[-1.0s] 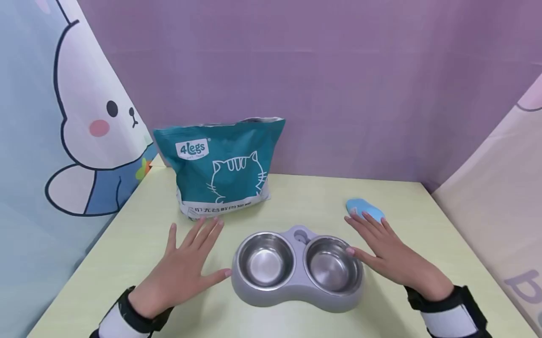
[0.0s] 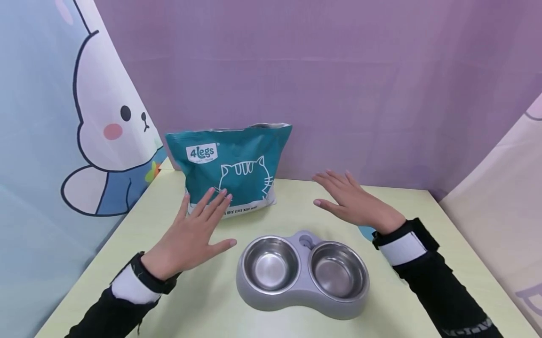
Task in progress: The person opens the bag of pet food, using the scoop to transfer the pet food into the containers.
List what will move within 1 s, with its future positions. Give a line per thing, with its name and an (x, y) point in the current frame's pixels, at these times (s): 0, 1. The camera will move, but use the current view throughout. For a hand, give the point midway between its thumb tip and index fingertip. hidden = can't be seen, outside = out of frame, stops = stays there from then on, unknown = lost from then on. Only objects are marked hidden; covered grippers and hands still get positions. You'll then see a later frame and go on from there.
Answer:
left hand: (231, 219) (228, 177)
right hand: (313, 191) (289, 174)

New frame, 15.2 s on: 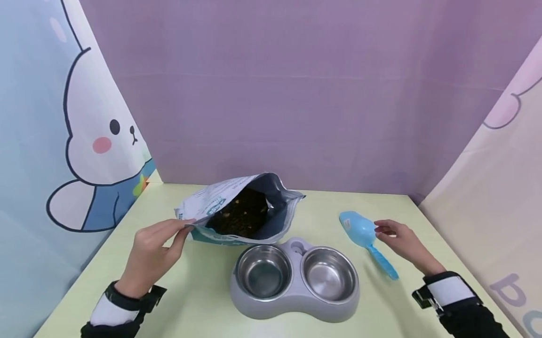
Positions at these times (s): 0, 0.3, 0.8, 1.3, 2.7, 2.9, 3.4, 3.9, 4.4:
light blue plastic scoop: (364, 237) (364, 237) (365, 237) (364, 235) (374, 220) (375, 217) (378, 209) (373, 202) (363, 191)
right hand: (374, 229) (381, 241) (380, 262) (377, 264) (393, 244) (396, 239) (404, 229) (407, 223) (411, 217)

